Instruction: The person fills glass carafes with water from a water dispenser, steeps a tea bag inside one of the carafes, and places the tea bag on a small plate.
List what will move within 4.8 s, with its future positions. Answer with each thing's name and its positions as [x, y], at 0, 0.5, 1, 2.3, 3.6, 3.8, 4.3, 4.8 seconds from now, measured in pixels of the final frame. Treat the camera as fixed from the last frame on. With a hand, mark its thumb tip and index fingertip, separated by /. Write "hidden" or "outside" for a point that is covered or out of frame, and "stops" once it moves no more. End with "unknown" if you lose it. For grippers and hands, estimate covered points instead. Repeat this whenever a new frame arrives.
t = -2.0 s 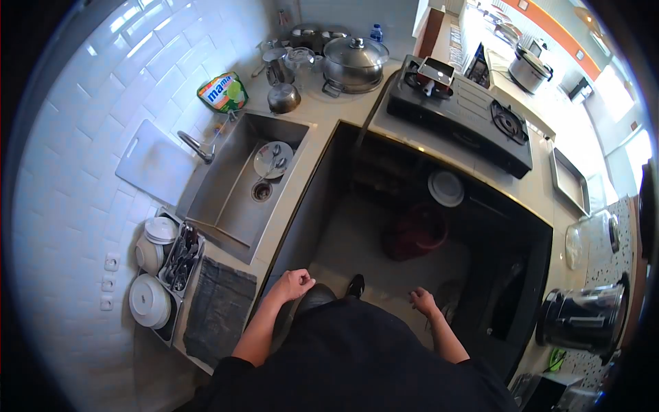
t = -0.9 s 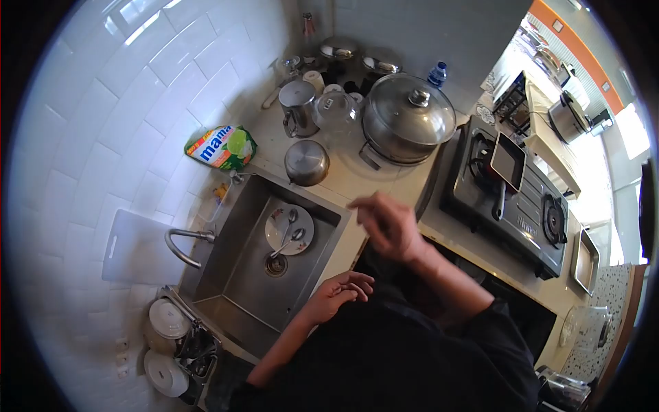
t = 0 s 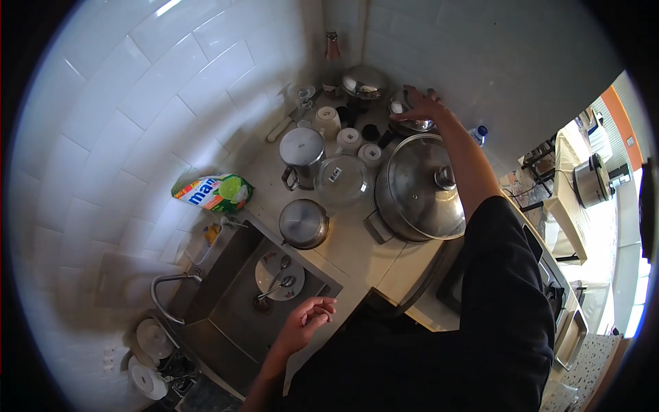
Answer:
glass carafe with black handle: [410, 111] [409, 113] [401, 112] [406, 110] [434, 105] [441, 106] [454, 130] [407, 246]
left hand: [327, 319]/[334, 303] [327, 311]/[333, 295] [325, 312]/[330, 295] [315, 315]/[319, 297] [307, 322]/[311, 307] [305, 323]/[309, 307] [308, 311]/[315, 294] [380, 317]/[354, 241]
right hand: [394, 121]/[407, 85] [394, 125]/[404, 86] [384, 109]/[390, 84] [385, 147]/[383, 140] [399, 91]/[406, 88] [421, 68]/[428, 77] [513, 89]/[496, 97] [504, 225]/[471, 214]

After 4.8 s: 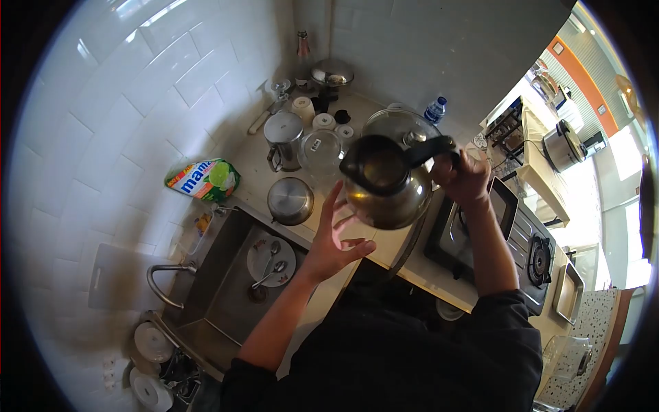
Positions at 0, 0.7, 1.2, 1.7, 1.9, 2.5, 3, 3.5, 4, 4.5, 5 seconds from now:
glass carafe with black handle: [386, 187] [351, 241] [346, 237] [338, 238] [332, 239] [333, 235] [331, 228] stops
left hand: [374, 245]/[340, 187] [351, 271]/[322, 219] [332, 253]/[314, 243] [344, 260]/[352, 265] [347, 259]/[354, 261] [350, 254]/[356, 264] [346, 246]/[354, 256] [342, 246]/[354, 260] [343, 249]/[355, 266] stops
right hand: [464, 150]/[436, 149] [402, 214]/[404, 245] [382, 239]/[381, 260] [366, 253]/[364, 271] [360, 260]/[358, 271] [398, 209]/[391, 209] [328, 101]/[322, 97] [325, 107]/[323, 107] [328, 107]/[328, 107] stops

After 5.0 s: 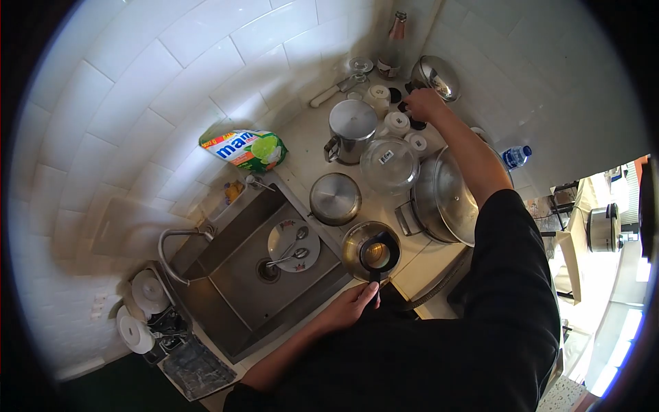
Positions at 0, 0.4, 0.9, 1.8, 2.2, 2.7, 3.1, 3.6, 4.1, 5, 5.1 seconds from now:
glass carafe with black handle: [371, 250] [372, 247] [375, 252] [400, 328] [433, 359] [434, 404] outside outside [508, 402] [515, 389] [517, 388]
glass carafe with black handle: [433, 80] [451, 79] [492, 93] outside outside outside outside outside outside outside outside
left hand: [374, 283]/[376, 304] [370, 279]/[366, 298] [355, 277]/[349, 295] [361, 353]/[342, 359] [409, 385]/[385, 387] outside outside outside [510, 411]/outside [516, 401]/[505, 404] [517, 402]/[507, 405]
right hand: [409, 109]/[409, 106] [424, 85]/[424, 81] [537, 92]/[524, 97] outside outside outside outside outside outside outside outside

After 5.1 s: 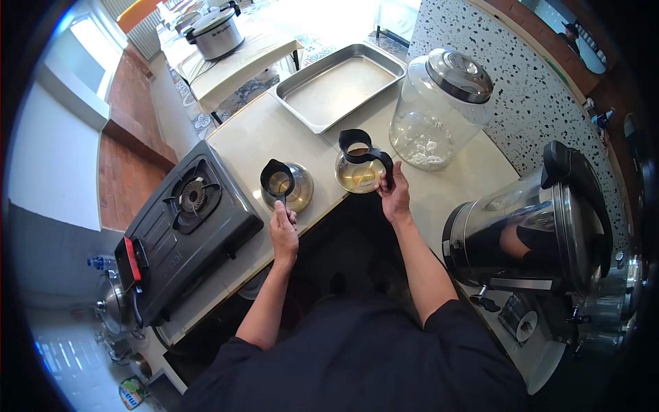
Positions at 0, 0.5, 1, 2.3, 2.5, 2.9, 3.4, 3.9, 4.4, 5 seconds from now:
glass carafe with black handle: [360, 166] [372, 185] [385, 218] [432, 311] [446, 311] [455, 311] [460, 314] stops
left hand: [278, 202]/[290, 218] [280, 204]/[293, 210] [322, 237]/[303, 214] [423, 291]/[421, 277] [439, 281]/[442, 270] [491, 314]/[502, 303] [492, 317]/[503, 309] [488, 316]/[503, 312] [484, 321]/[502, 317] [483, 320]/[502, 315]
right hand: [401, 162]/[387, 171] [420, 189]/[405, 197] [440, 230]/[423, 239] [460, 325]/[448, 337] [466, 324]/[454, 330] [475, 321]/[462, 324] [483, 317]/[471, 322] [485, 312]/[476, 320] [485, 312]/[479, 317] [485, 313]/[479, 314]

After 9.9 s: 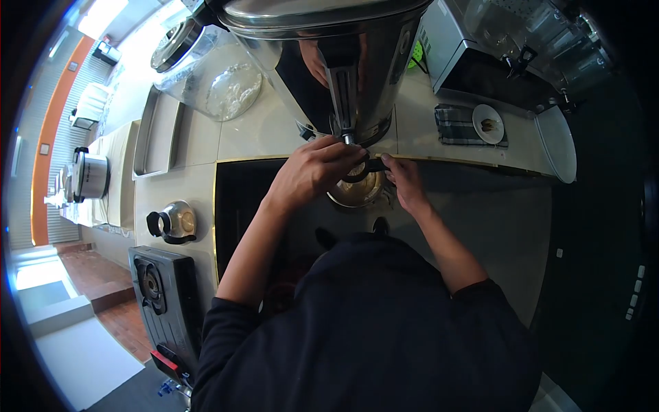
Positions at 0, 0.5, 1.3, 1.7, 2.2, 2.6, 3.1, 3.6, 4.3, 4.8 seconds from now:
left hand: [347, 172]/[364, 150] [347, 171]/[363, 150] [338, 171]/[357, 156] [341, 172]/[350, 159] [341, 171]/[345, 161] [341, 171]/[346, 161] [341, 171]/[348, 161] [340, 172]/[335, 168] [343, 174]/[349, 160] [342, 173]/[349, 160]
right hand: [385, 157]/[380, 166] [385, 156]/[380, 164] [388, 155]/[391, 160] [393, 154]/[394, 158] [391, 153]/[396, 162] [392, 155]/[393, 152] [392, 154]/[394, 150] [390, 155]/[392, 152] [390, 155]/[392, 158] [389, 155]/[393, 161]

